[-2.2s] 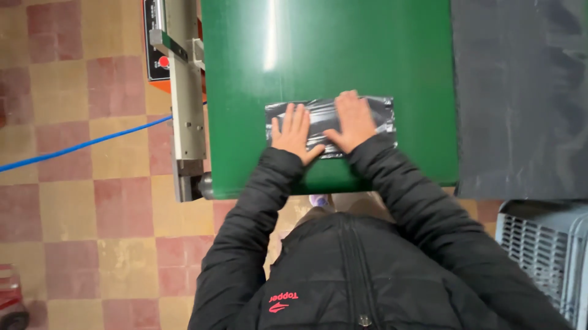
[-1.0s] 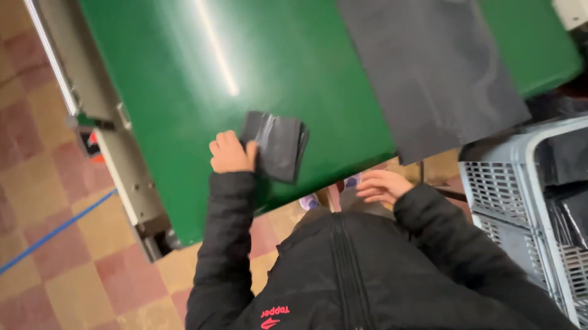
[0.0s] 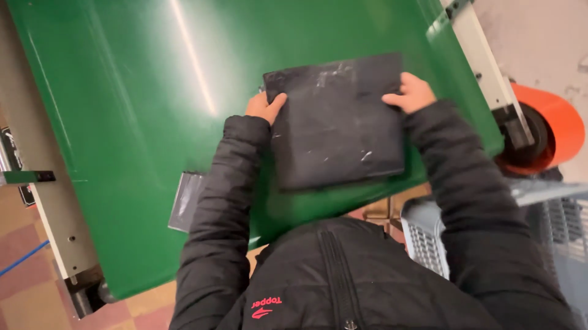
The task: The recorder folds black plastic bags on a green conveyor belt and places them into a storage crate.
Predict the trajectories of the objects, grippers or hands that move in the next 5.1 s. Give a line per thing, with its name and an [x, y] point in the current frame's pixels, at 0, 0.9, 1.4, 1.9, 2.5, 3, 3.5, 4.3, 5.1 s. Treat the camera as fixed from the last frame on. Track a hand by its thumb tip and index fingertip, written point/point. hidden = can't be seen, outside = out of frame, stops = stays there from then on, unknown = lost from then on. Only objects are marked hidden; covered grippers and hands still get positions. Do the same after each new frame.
black plastic bag: [338, 124] [329, 138] [327, 159] [353, 162] [377, 156] [274, 183] [295, 201] [518, 290] [433, 218]
left hand: [284, 96]/[281, 99] [282, 120]/[301, 120] [285, 180]/[261, 159] [331, 206]/[330, 198] [359, 142]/[348, 134] [236, 198]/[230, 198] [287, 188]/[271, 178] [381, 284]/[379, 279] [320, 251]/[314, 244]
right hand: [384, 99]/[390, 85] [349, 88]/[349, 86] [370, 178]/[365, 173] [328, 202]/[319, 190] [382, 178]/[380, 177] [277, 196]/[283, 172] [295, 217]/[311, 201] [530, 304]/[546, 293] [430, 244]/[426, 249]

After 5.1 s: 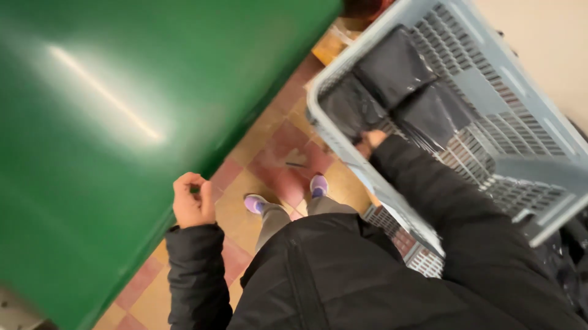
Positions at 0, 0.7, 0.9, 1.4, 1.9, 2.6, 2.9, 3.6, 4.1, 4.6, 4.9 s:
black plastic bag: hidden outside outside outside [90, 54] [118, 43] [113, 59] [147, 81] [207, 76] [212, 64] [211, 73]
left hand: [206, 182]/[197, 179] [185, 207]/[162, 203] [204, 187]/[181, 157] [209, 134]/[209, 119] [88, 71]/[100, 71] [110, 60]/[92, 51] [110, 83]/[137, 68] [170, 137]/[164, 134] [177, 78]/[188, 91] [190, 77]/[183, 79] [161, 143]/[136, 125]
right hand: [362, 134]/[362, 141] [243, 129]/[251, 117] [273, 113]/[274, 112] [287, 117]/[292, 95] [203, 19]/outside [177, 16]/outside [151, 17]/[145, 12] [189, 108]/[172, 98] [233, 93]/[228, 85] [181, 87]/[175, 76] [184, 102]/[165, 74]

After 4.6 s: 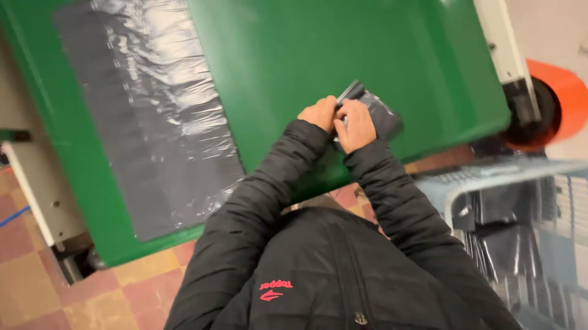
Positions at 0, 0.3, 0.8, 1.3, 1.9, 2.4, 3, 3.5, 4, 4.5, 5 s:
black plastic bag: [372, 115] [357, 117] [363, 116] [363, 116] [363, 116] [363, 116] [363, 116] [363, 116] [363, 116] [363, 116] hidden
black plastic bag: [152, 112] [152, 112] [168, 132] [157, 124] [204, 125] [211, 121] [202, 137] [204, 145] [252, 137] [262, 135] [359, 109]
left hand: [342, 110]/[332, 106] [300, 163]/[293, 139] [205, 237]/[177, 216] [172, 224]/[166, 220] [99, 121]/[103, 117] [107, 84]/[97, 86] [96, 146]/[141, 128] [160, 200]/[153, 195] [206, 144]/[205, 143] [227, 131]/[214, 125] [346, 91]/[335, 84]
right hand: [339, 121]/[346, 113] [325, 128]/[328, 98] [230, 230]/[206, 199] [201, 218]/[189, 205] [209, 100]/[210, 92] [191, 63]/[190, 41] [187, 145]/[179, 145] [201, 193]/[178, 176] [250, 163]/[245, 152] [263, 159]/[267, 151] [377, 121]/[409, 110]

